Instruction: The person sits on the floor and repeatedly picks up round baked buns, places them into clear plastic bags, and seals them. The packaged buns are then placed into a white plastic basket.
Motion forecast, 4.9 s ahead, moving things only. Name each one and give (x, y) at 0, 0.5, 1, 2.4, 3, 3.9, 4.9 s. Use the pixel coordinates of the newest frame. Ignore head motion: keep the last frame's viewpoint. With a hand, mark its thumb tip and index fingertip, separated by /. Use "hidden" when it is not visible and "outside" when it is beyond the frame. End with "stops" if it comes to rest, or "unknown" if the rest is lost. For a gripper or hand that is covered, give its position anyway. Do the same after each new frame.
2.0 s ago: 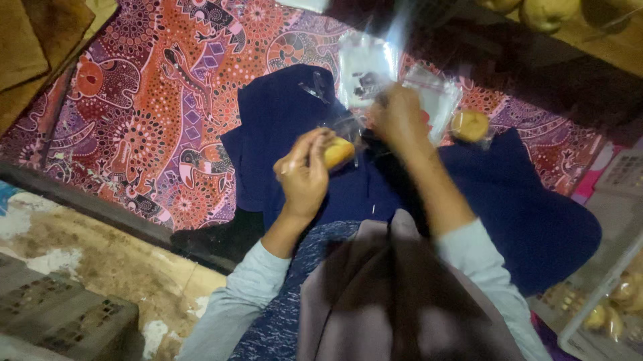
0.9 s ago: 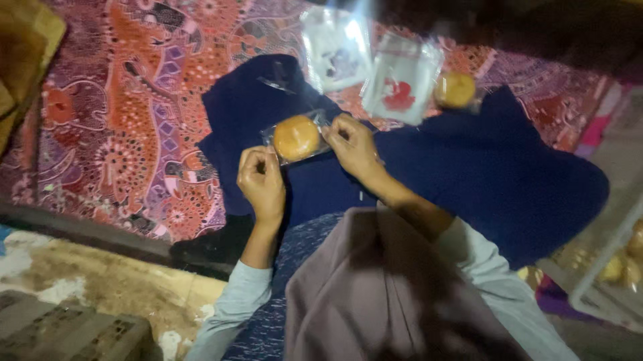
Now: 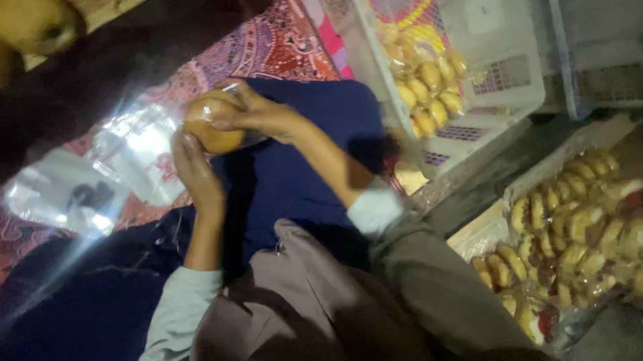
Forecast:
bun in clear bag: (213, 120) (492, 95) hidden hidden hidden hidden hidden
bun in clear bag: (221, 138) (515, 82) hidden hidden hidden hidden hidden
round golden bun: hidden hidden hidden hidden outside (16, 248) (81, 349)
clear plastic bag with red logo: hidden hidden hidden (139, 124) (4, 130) (25, 247) (80, 344)
left hand: (191, 145)/(194, 132) (154, 159)/(131, 146) (142, 158)/(136, 149) (54, 120)/(41, 105) outside (166, 239)/(127, 230) (79, 311)/(87, 300)
right hand: (225, 126)/(221, 91) (490, 86)/(526, 58) (412, 99)/(430, 72) (147, 139)/(135, 114) outside (101, 226)/(69, 182) (40, 255)/(4, 253)

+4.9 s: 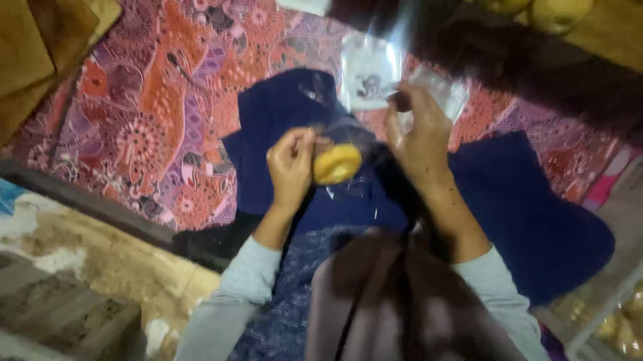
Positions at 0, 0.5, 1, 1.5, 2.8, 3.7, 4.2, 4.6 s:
round golden bun: (337, 163) (331, 145) (327, 148) (345, 106) (489, 133) stops
round golden bun: outside outside outside outside outside (422, 34) (423, 24) (317, 160)
clear plastic bag with red logo: (341, 160) (339, 144) (328, 145) (349, 105) (493, 133) stops
clear plastic bag with red logo: hidden hidden hidden hidden (449, 44) (446, 20) (442, 24) (320, 156)
left hand: (313, 129)/(320, 128) (312, 125)/(318, 118) (286, 120)/(308, 120) (326, 111)/(324, 118) (442, 64)/(413, 0) outside (437, 129)/(450, 92) (299, 118)/(306, 113)
right hand: (387, 86)/(393, 65) (395, 103)/(394, 84) (352, 113)/(337, 115) (382, 106)/(386, 99) (437, 83)/(463, 46) (424, 68)/(498, 5) (425, 59)/outside (326, 143)/(330, 135)

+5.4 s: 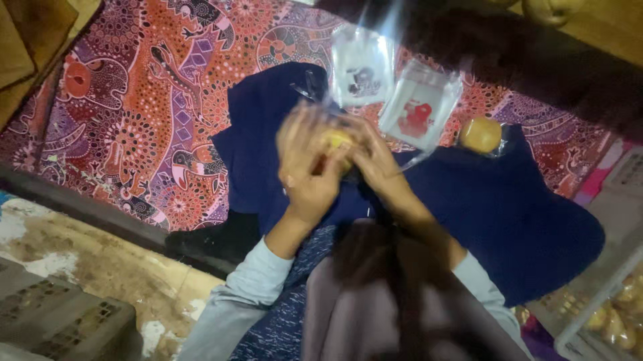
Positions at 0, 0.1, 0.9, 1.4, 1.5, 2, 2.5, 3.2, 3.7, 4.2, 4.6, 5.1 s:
round golden bun: (337, 148) (332, 161) (328, 144) (404, 141) (458, 140) hidden hidden (481, 179) stops
round golden bun: hidden hidden hidden hidden hidden hidden hidden hidden outside (549, 13) (406, 105) (319, 173)
clear plastic bag with red logo: (337, 144) (332, 156) (327, 144) (402, 142) (456, 141) hidden hidden (482, 181) stops
clear plastic bag with red logo: hidden hidden hidden hidden (430, 111) (445, 111) (476, 95) (588, 50) outside (553, 13) (401, 111) (320, 172)
left hand: (321, 143)/(310, 127) (301, 133)/(303, 118) (303, 152)/(300, 163) (389, 147)/(385, 146) (427, 123)/(424, 112) (434, 117)/(442, 111) (443, 97)/(451, 80) (526, 76)/(524, 28) outside (515, 59)/(478, 6) (380, 134)/(387, 127) (305, 143)/(308, 137)
right hand: (351, 152)/(345, 125) (351, 147)/(339, 131) (353, 141)/(354, 131) (421, 127)/(424, 119) (477, 127)/(473, 127) (451, 110)/(465, 100) (467, 126)/(468, 119) (520, 88)/(557, 52) outside (496, 54)/(574, 7) (402, 133)/(401, 107) (312, 151)/(309, 133)

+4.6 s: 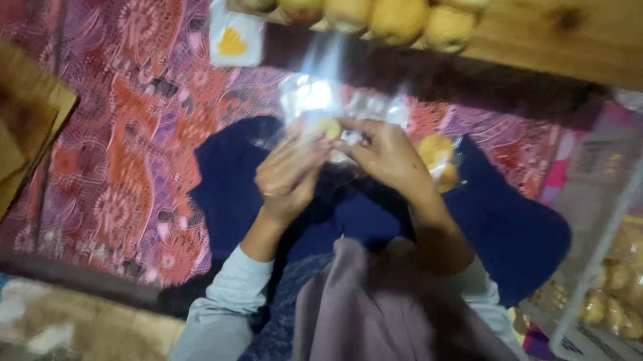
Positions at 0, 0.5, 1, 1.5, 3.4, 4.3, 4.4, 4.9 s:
round golden bun: (323, 128) (278, 195) (277, 176) (271, 166) hidden hidden hidden hidden
clear plastic bag with red logo: (330, 132) (273, 196) (273, 174) (269, 165) hidden hidden hidden hidden
clear plastic bag with red logo: hidden (375, 127) (375, 127) (375, 127) (375, 127) (375, 127) (405, 123) (430, 127)
left hand: (319, 154)/(323, 147) (263, 172)/(266, 166) (268, 175)/(275, 162) (234, 174)/(241, 182) (362, 131)/(358, 129) (374, 123)/(379, 114) (386, 120)/(385, 107) (387, 100)/(390, 95)
right hand: (345, 149)/(342, 126) (265, 179)/(258, 164) (304, 175)/(301, 152) (307, 147)/(312, 154) (596, 227)/(620, 230) (416, 111)/(436, 96) (404, 113)/(404, 107) (441, 112)/(443, 95)

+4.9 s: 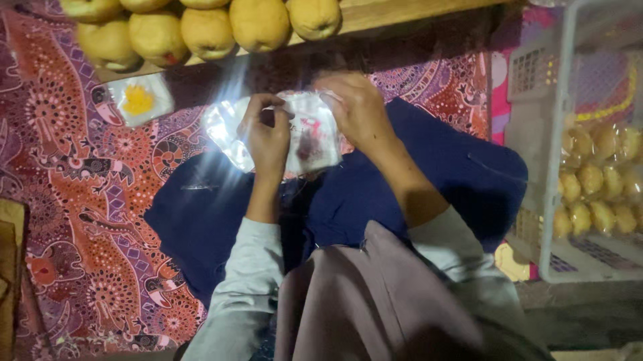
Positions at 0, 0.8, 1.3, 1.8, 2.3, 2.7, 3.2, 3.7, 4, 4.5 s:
round golden bun: hidden outside (284, 57) (255, 61) (220, 223) (223, 239) (215, 229) (226, 201) (225, 208) (209, 212)
clear plastic bag with red logo: (306, 125) (268, 52) (223, 35) (244, 79) (196, 232) (198, 254) (186, 250) (198, 216) (206, 222) (208, 216)
left hand: (280, 110)/(281, 105) (216, 48)/(210, 27) (174, 39)/(192, 7) (317, 141)/(309, 124) (176, 209)/(187, 198) (204, 215)/(206, 208) (196, 218)/(197, 208) (209, 224)/(198, 217) (181, 213)/(196, 199) (192, 236)/(195, 240)
right hand: (320, 105)/(314, 89) outside (281, 97)/(291, 30) (271, 99)/(269, 41) (219, 204)/(231, 193) (201, 220)/(182, 209) (219, 220)/(201, 208) (252, 190)/(243, 171) (228, 176)/(225, 175) (231, 199)/(237, 197)

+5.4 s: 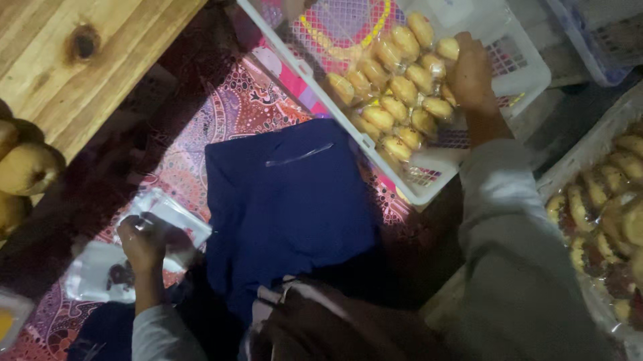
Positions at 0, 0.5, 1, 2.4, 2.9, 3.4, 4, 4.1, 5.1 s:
round golden bun: (449, 48) (465, 43) (291, 233) (408, 90) (434, 85) hidden hidden hidden hidden
clear plastic bag with red logo: (449, 48) (465, 43) (297, 230) (410, 90) (434, 85) hidden hidden hidden hidden
left hand: (162, 224)/(142, 221) (150, 220)/(142, 222) (288, 223)/(288, 205) (410, 82)/(393, 72) (404, 74)/(401, 79) (368, 71)/(359, 71) (375, 75)/(370, 61) (377, 75)/(374, 64) (372, 88)/(374, 71)
right hand: (447, 62)/(457, 41) (459, 61)/(472, 47) (380, 130)/(376, 117) (420, 99)/(416, 91) (430, 89)/(438, 73) (394, 92)/(393, 89) (379, 96)/(388, 72) (380, 87)/(388, 68) (412, 62)/(414, 54)

